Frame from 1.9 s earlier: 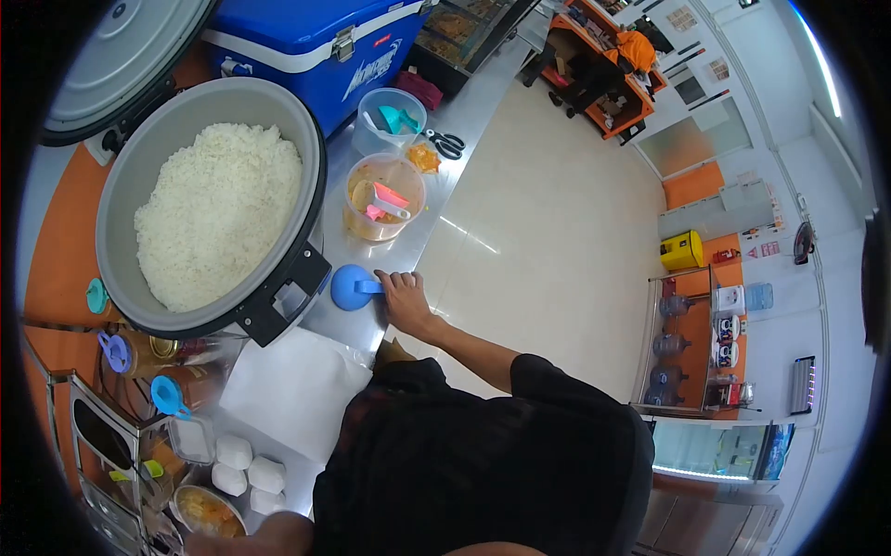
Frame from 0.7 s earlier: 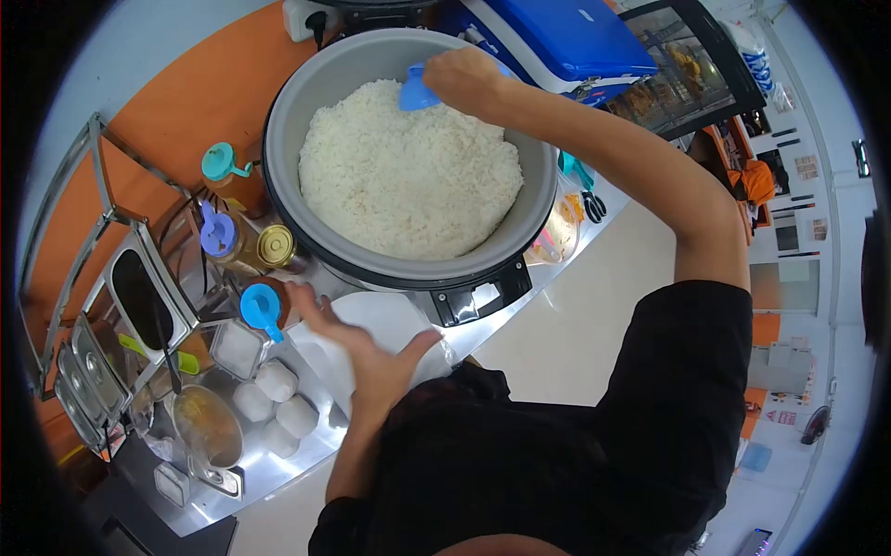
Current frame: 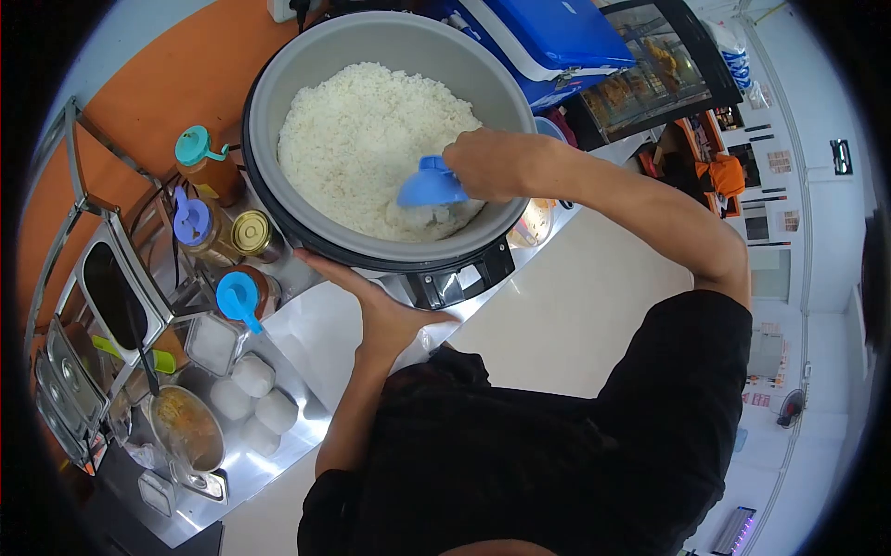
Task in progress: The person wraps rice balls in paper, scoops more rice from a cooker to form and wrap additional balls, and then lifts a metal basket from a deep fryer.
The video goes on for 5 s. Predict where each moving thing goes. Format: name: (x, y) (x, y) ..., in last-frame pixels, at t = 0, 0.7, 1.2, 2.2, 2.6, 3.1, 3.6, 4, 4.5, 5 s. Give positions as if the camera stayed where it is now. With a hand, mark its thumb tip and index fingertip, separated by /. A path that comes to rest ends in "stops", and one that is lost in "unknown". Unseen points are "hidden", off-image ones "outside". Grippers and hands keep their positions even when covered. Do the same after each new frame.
blue plastic rice scoop: (436, 183) (405, 155) (371, 184) (400, 162) (343, 193) (351, 175) (366, 190) (500, 215) (397, 414) (381, 335)
molded ball of white rice: hidden (387, 197) (362, 213) (367, 177) (329, 209) (324, 189) (341, 204) (467, 192) (371, 411) (365, 329)
left hand: (463, 317)/(309, 258) (456, 299)/(311, 257) (460, 300)/(302, 254) (454, 311)/(359, 250) (458, 316)/(358, 252) (459, 316)/(352, 251) (422, 322)/(352, 278) (382, 362)/(272, 286) (376, 410)/(325, 343) (353, 367)/(325, 350)
right hand: (472, 181)/(470, 177) (442, 153)/(458, 150) (410, 189)/(418, 179) (423, 187)/(438, 184) (403, 220)/(423, 213) (371, 189)/(389, 186) (402, 205)/(416, 199) (500, 257)/(505, 267) (393, 356)/(368, 421) (384, 303)/(364, 331)

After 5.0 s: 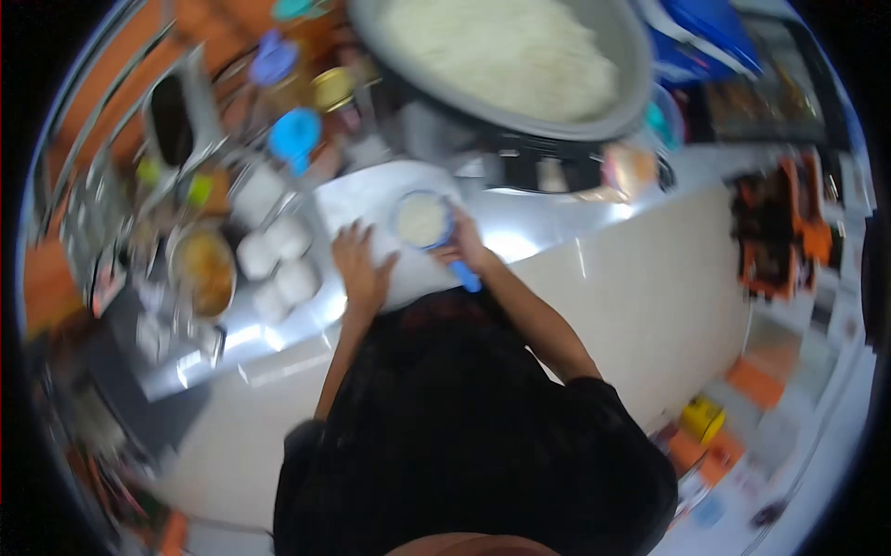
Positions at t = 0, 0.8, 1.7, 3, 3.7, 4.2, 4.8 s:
blue plastic rice scoop: (434, 232) (408, 231) (400, 227) (394, 226) (512, 204) (522, 210) (522, 210)
molded ball of white rice: (420, 220) hidden hidden hidden (400, 230) stops
left hand: (394, 254)/(371, 227) (409, 274)/(350, 228) (432, 267)/(358, 245) (434, 273)/(364, 246) (442, 291)/(437, 269) (439, 289)/(440, 280) (438, 291)/(431, 282)
right hand: (449, 200)/(419, 223) (390, 258)/(390, 224) (399, 260)/(386, 222) (398, 257)/(392, 216) (519, 214)/(537, 187) (469, 278)/(456, 270) (464, 281)/(455, 272)

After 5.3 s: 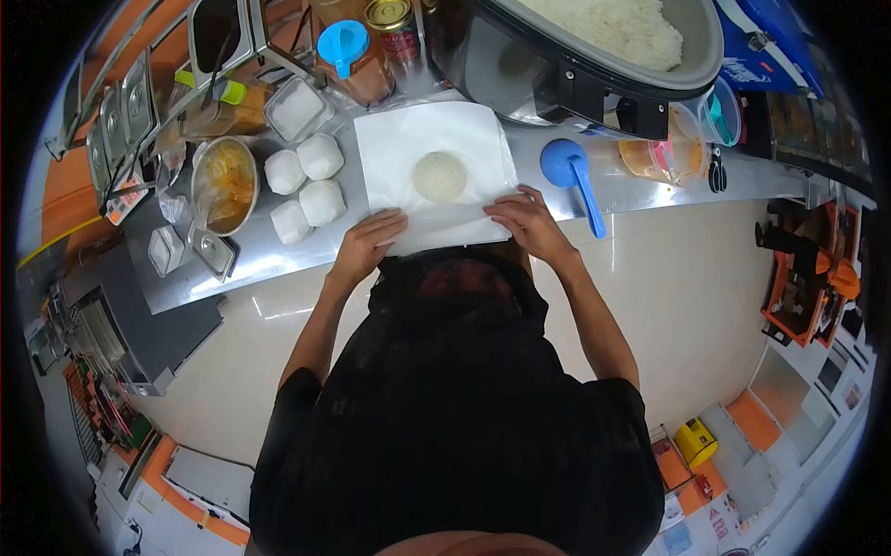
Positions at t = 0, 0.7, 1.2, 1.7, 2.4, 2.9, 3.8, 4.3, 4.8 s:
left hand: (391, 240)/(404, 222) (374, 195)/(381, 204) (454, 179)/(408, 128) (430, 131)/(410, 92) (441, 128)/(437, 123) (439, 147)/(440, 132) (452, 156)/(441, 157) (454, 186)/(453, 163) (473, 232)/(452, 174)
right hand: (500, 222)/(492, 214) (489, 169)/(503, 187) (496, 147)/(504, 146) (468, 124)/(468, 112) (461, 134)/(468, 117) (464, 140)/(461, 132) (433, 233)/(449, 186) (422, 234)/(438, 190) (511, 150)/(521, 145)

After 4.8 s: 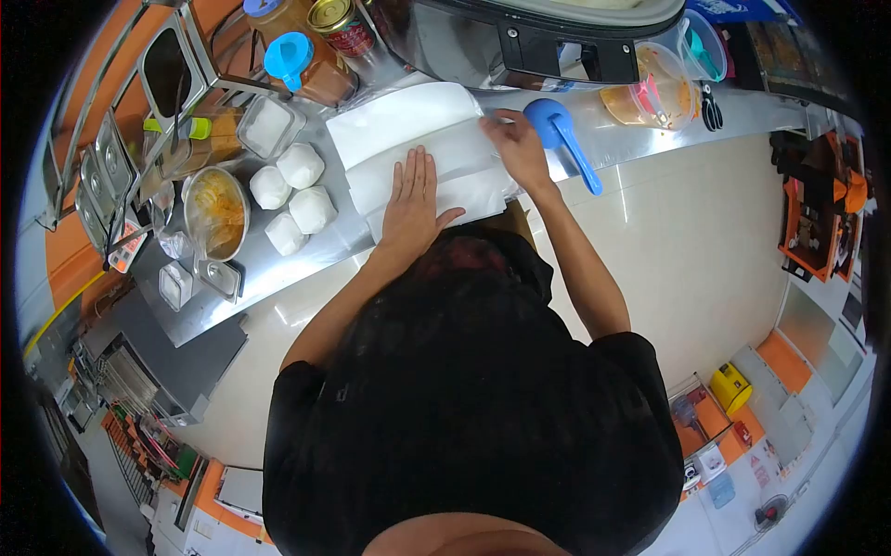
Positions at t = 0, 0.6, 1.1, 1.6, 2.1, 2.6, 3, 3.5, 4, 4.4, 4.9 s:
left hand: (462, 209)/(428, 156) (428, 171)/(428, 144) (427, 175)/(427, 147) (451, 205)/(427, 154) (402, 174)/(400, 169) (395, 172)/(390, 162) (395, 174)/(393, 163) (389, 173)/(389, 168) (393, 176)/(391, 174) (393, 174)/(390, 161) (400, 189)/(394, 170)
right hand: (484, 120)/(496, 113) (466, 163)/(491, 113) (483, 152)/(499, 105) (503, 129)/(515, 108) (446, 153)/(444, 150) (444, 151)/(445, 151) (446, 150)/(442, 145) (444, 148)/(449, 142) (447, 160)/(448, 152) (450, 162)/(439, 143) (453, 160)/(445, 149)

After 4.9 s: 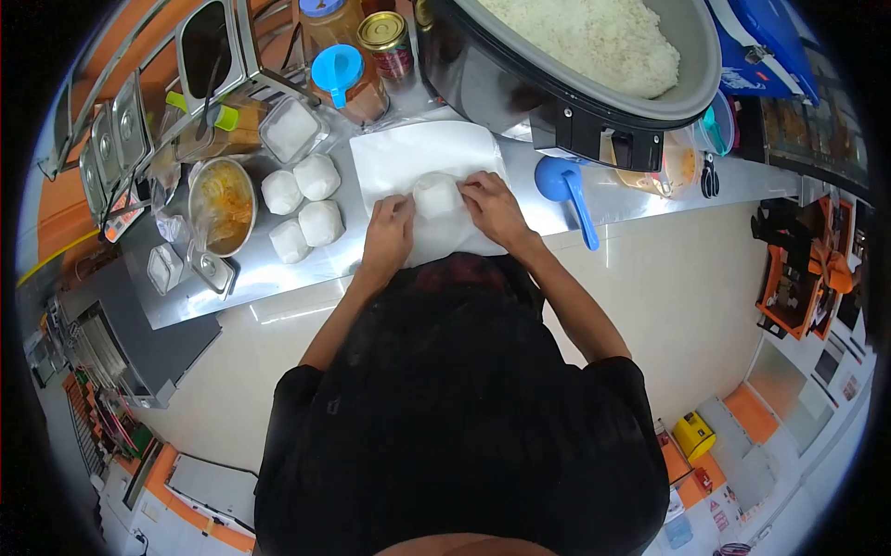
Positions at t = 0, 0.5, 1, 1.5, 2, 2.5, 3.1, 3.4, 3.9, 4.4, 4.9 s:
white wrapping paper sheet: (436, 197) (436, 199) (439, 195) (437, 193) (447, 204) (455, 209) (478, 213) (487, 178) (468, 177) (446, 198) (444, 218)
molded ball of white rice: (436, 197) (436, 199) (439, 195) (437, 193) (447, 204) (455, 209) (478, 213) (487, 178) (468, 177) (446, 198) (444, 218)
left hand: (413, 220)/(410, 200) (403, 222)/(411, 204) (405, 211)/(411, 196) (407, 194)/(403, 163) (422, 220)/(437, 195) (446, 240)/(453, 207) (443, 221)/(437, 177) (453, 176)/(462, 169) (446, 174)/(465, 171) (299, 230)/(269, 231) (300, 235)/(270, 233)
right hand: (469, 201)/(463, 189) (476, 220)/(465, 190) (476, 189)/(472, 185) (461, 182)/(454, 169) (458, 191)/(462, 163) (456, 175)/(472, 165) (493, 173)/(450, 194) (524, 148)/(497, 149) (456, 172)/(471, 157) (447, 166)/(443, 169) (444, 180)/(427, 191)

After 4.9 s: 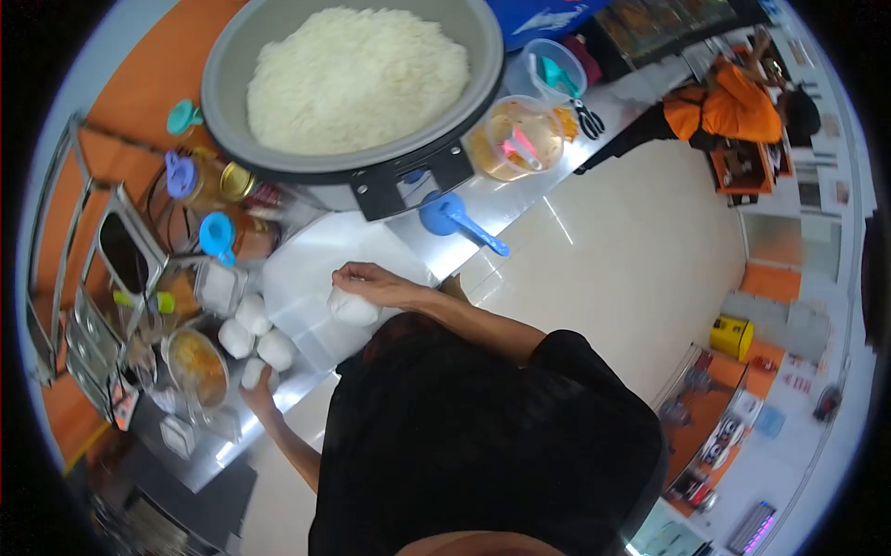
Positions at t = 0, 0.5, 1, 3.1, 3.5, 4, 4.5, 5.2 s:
blue plastic rice scoop: (452, 218) (452, 218) (452, 218) (452, 218) (452, 218) (449, 236) (417, 231) (407, 233)
white wrapping paper sheet: (354, 304) (404, 298) (502, 248) hidden hidden hidden hidden hidden
molded ball of white rice: (354, 304) (404, 298) (502, 248) hidden hidden hidden hidden hidden
paper-wrapped rice ball: (255, 374) (333, 309) (463, 235) hidden hidden hidden hidden hidden
left hand: (266, 366)/(245, 373) (347, 308)/(327, 285) (473, 221)/(468, 217) (348, 364)/(334, 355) (393, 301)/(350, 278) (410, 306)/(371, 272) (426, 310)/(389, 272) (355, 307)/(306, 294)
right hand: (334, 278)/(333, 289) (403, 263)/(378, 269) (504, 240)/(503, 222) (621, 98)/(624, 97) (502, 219)/(505, 195) (444, 250)/(440, 239) (409, 253)/(408, 249) (399, 258)/(398, 251)

